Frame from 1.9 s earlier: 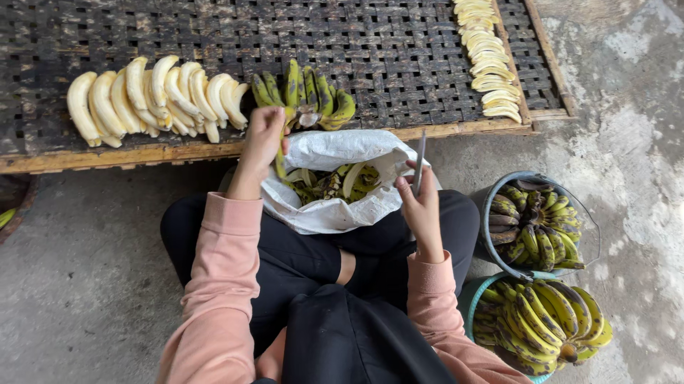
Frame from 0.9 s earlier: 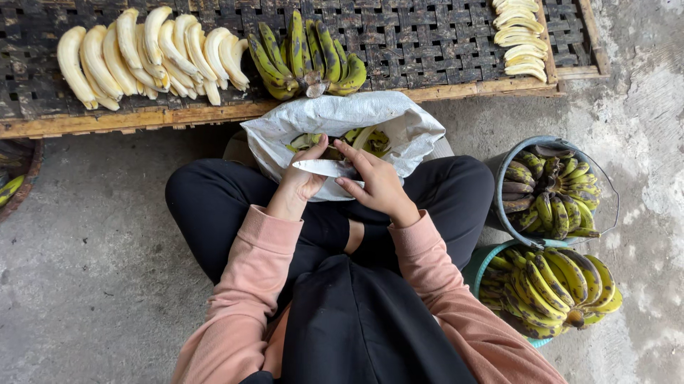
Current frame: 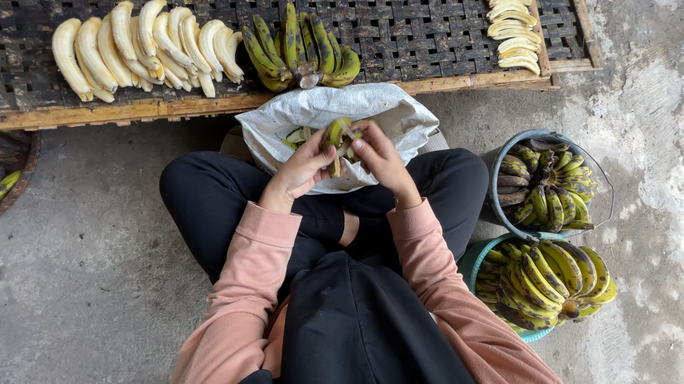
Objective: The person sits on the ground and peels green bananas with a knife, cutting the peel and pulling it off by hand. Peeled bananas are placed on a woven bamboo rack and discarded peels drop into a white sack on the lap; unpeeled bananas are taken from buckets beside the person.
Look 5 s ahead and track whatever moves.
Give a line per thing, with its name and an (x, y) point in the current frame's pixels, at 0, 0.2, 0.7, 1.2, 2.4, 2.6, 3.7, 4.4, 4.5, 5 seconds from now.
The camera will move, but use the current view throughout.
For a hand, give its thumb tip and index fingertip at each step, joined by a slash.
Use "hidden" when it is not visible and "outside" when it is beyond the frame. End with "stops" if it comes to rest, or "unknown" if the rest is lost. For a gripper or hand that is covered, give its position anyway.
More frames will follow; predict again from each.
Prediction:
steel kitchen knife: (384, 126) (394, 120) (369, 124) (373, 121) (352, 142) (360, 138) (373, 118) (343, 151) (345, 152) (341, 157)
small banana: (336, 142) (329, 152) (334, 146) (338, 135) (325, 136) (327, 137) (321, 126) (320, 131) (321, 130) (321, 117)
left hand: (331, 149)/(334, 128) (327, 155)/(336, 135) (325, 137)/(338, 125) (335, 130)/(340, 120) (332, 141)/(327, 123) (341, 157)/(333, 126) (299, 118)/(309, 97) (301, 110)/(308, 101) (300, 109)/(311, 102) (292, 89)/(307, 83)
right hand: (356, 141)/(353, 131) (397, 113)/(388, 113) (346, 128)/(356, 111) (351, 126)/(349, 130) (350, 151)/(350, 145) (353, 147)/(352, 140) (367, 126)/(367, 108) (333, 160)/(339, 133) (338, 169)/(342, 126) (348, 169)/(343, 133)

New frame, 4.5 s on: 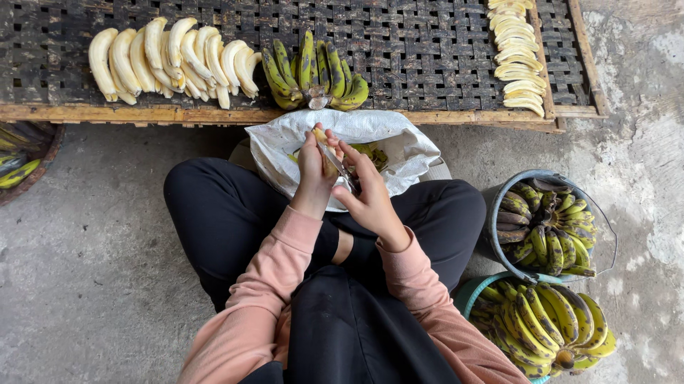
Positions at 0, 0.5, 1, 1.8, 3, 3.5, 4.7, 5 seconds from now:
steel kitchen knife: (342, 171) (337, 175) (336, 173) (345, 142) (556, 138) (546, 126) (509, 78) (488, 91)
small banana: (326, 149) (327, 137) (327, 139) (346, 162) (496, 88) (493, 92) (482, 73) (465, 55)
left hand: (308, 128)/(319, 122) (302, 108)/(316, 104) (293, 105)/(309, 98) (330, 121)/(346, 119) (488, 89)/(489, 81) (489, 97)/(486, 91) (491, 59)/(495, 60) (463, 47)/(462, 45)
right hand: (334, 186)/(342, 147) (343, 188)/(341, 153) (345, 185)/(344, 150) (354, 172)/(355, 138) (545, 143)/(561, 141) (538, 131)/(550, 128) (487, 81)/(491, 68) (483, 110)/(488, 97)

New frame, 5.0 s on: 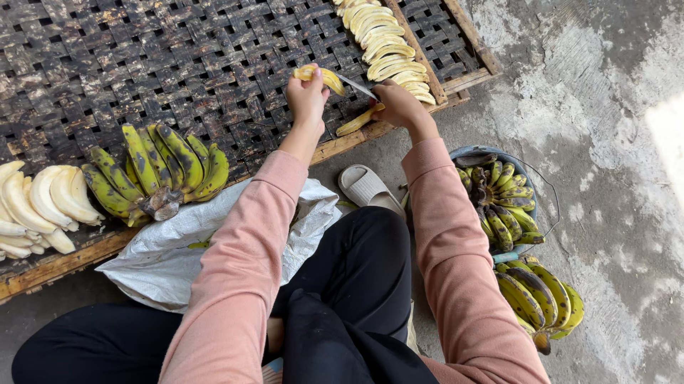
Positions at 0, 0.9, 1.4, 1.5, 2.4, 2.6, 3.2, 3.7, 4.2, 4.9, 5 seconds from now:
steel kitchen knife: (371, 95) (395, 85) (410, 86) (398, 83) (284, 205) (276, 226) (260, 244) (191, 281) (233, 277) (220, 298) (205, 326)
small banana: (322, 77) (361, 101) (361, 117) stops
small banana: (106, 191) (106, 191) (106, 191) (106, 191) (118, 177) (80, 210) (104, 214) (135, 250) (205, 300) (185, 254) (193, 257)
left hand: (318, 67)/(318, 63) (352, 98)/(349, 94) (327, 107)/(323, 98) (283, 110)/(276, 97) (144, 191)/(105, 179) (116, 191)/(83, 198) (63, 210)/(82, 199) (142, 261)/(120, 235) (213, 298)/(206, 289) (170, 255)/(177, 233) (175, 262)/(185, 235)
right hand: (374, 117)/(373, 101) (374, 94)/(375, 94) (381, 97)/(390, 84) (379, 97)/(393, 79) (259, 208)/(261, 188) (254, 229)/(255, 209) (256, 238)/(251, 210) (197, 293)/(195, 240) (234, 289)/(232, 267) (231, 307)/(216, 266) (224, 337)/(200, 299)

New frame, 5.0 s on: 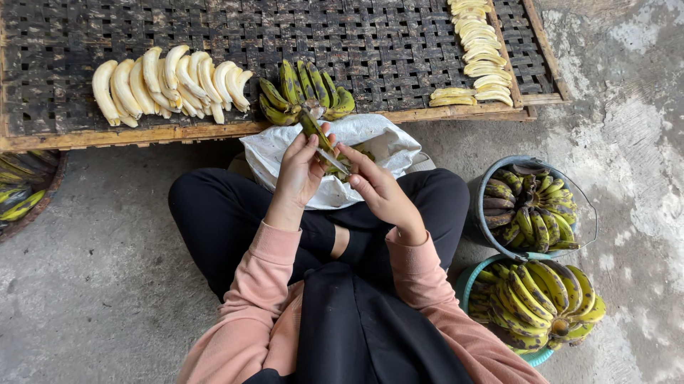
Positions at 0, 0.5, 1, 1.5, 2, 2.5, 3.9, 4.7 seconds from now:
steel kitchen knife: (340, 166) (340, 177) (356, 176) (358, 162) (338, 179) (394, 132) (351, 151) (363, 148)
small banana: (320, 141) (321, 136) (320, 151) (338, 168) (325, 158) (333, 188) (328, 161) (337, 156)
left hand: (311, 136)/(320, 123) (318, 144)/(323, 121) (315, 149)/(323, 138) (333, 166)/(344, 155) (324, 160)/(327, 147) (328, 174)/(341, 164) (324, 158)/(329, 149) (326, 153)/(330, 145)
right hand: (350, 178)/(343, 147) (352, 189)/(339, 167) (356, 190)/(356, 149) (348, 175)/(354, 166) (334, 188)/(339, 175) (373, 138)/(379, 133) (337, 156)/(337, 141) (349, 150)/(343, 153)

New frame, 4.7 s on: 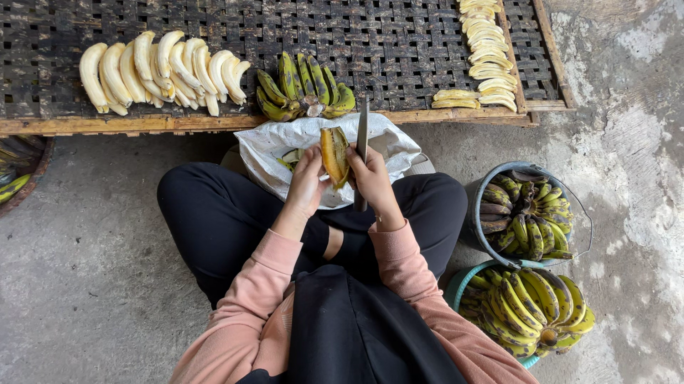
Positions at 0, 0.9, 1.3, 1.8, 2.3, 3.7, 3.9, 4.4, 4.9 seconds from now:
steel kitchen knife: (361, 149) (383, 152) (386, 143) (343, 174) (331, 172) (340, 140) (340, 138) (378, 144) (395, 131)
small banana: (335, 156) (295, 150) (318, 148) (315, 146) (327, 142) (348, 160) (349, 160) (345, 168) (375, 121)
left hand: (323, 153)/(328, 144) (291, 143)/(284, 134) (315, 140)/(310, 128) (289, 115)/(304, 110) (302, 109)/(323, 106) (330, 118)/(344, 126) (334, 125)/(347, 127) (341, 134)/(358, 131) (367, 91)/(369, 89)
right hand: (347, 151)/(341, 154) (369, 144)/(372, 143) (366, 140)/(362, 141) (341, 180)/(341, 146) (337, 182)/(337, 148) (355, 166)/(352, 135) (350, 166)/(352, 132) (364, 142)/(370, 114) (374, 137)/(374, 136)

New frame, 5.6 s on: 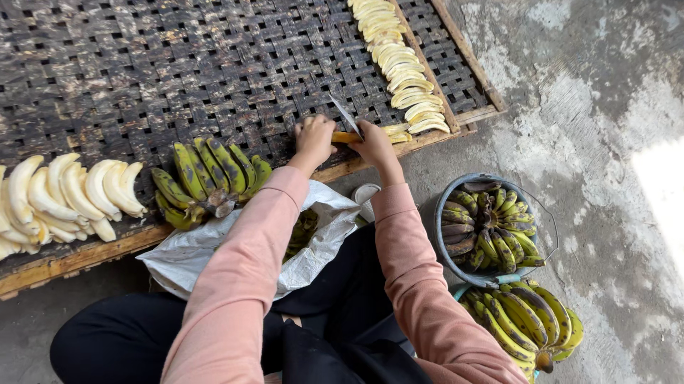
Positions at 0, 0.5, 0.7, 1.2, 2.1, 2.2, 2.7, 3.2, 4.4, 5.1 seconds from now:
steel kitchen knife: (353, 124) (362, 122) (364, 114) (370, 109) (356, 112) (356, 111) (404, 112) (393, 109) (376, 110) (330, 202)
small banana: (343, 138) (346, 119) (345, 114) (343, 130) (342, 129) (341, 129) (370, 122) (377, 102) (374, 122) (374, 122)
left hand: (338, 144)/(339, 122) (351, 127)/(347, 117) (349, 119)/(347, 108) (341, 140)/(330, 119) (338, 143)/(329, 129) (338, 142)/(329, 128) (372, 128)/(365, 117) (374, 107)/(379, 93) (180, 144)/(174, 127) (193, 191)/(179, 194)
right hand: (348, 142)/(352, 128) (344, 122)/(350, 126) (345, 112)/(347, 117) (358, 128)/(368, 120) (350, 127)/(360, 118) (351, 125)/(359, 117) (401, 119)/(404, 116) (382, 104)/(383, 95) (367, 121)/(379, 103) (301, 188)/(306, 161)

